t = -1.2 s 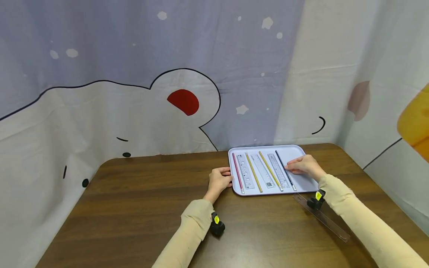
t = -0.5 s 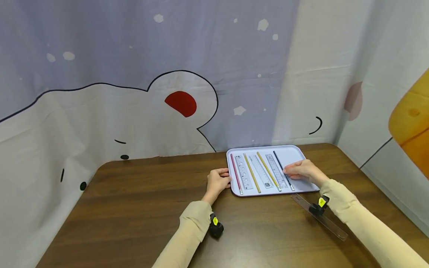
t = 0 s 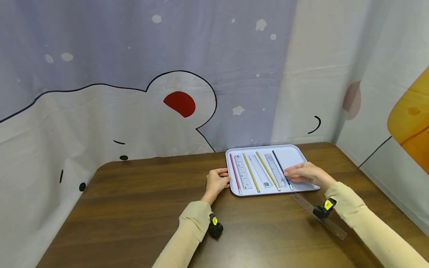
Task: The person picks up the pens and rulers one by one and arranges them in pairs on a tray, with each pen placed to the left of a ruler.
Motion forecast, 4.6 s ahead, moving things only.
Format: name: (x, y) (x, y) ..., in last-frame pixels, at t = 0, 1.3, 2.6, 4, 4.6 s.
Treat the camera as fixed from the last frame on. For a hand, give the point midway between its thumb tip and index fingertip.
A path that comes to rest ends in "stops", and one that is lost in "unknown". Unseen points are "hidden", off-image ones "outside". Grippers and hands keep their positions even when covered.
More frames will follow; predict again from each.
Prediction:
right hand: (281, 173) (290, 184) (303, 199) (308, 208) (307, 209)

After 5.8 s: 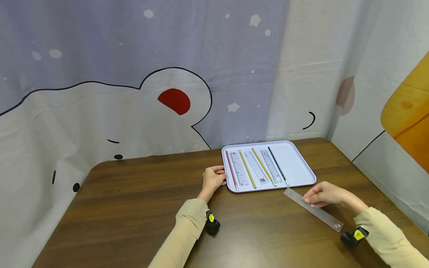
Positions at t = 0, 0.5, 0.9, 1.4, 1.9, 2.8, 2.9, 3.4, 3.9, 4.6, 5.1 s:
clear plastic ruler: (313, 209) (314, 209) (313, 206) (311, 202) (308, 195) (303, 185) (303, 184) (299, 178) (295, 171) (290, 166) (288, 166)
right hand: (300, 200) (301, 198) (300, 197) (299, 193) (295, 186) (291, 177) (291, 176) (289, 171) (286, 165) (284, 159) (282, 159)

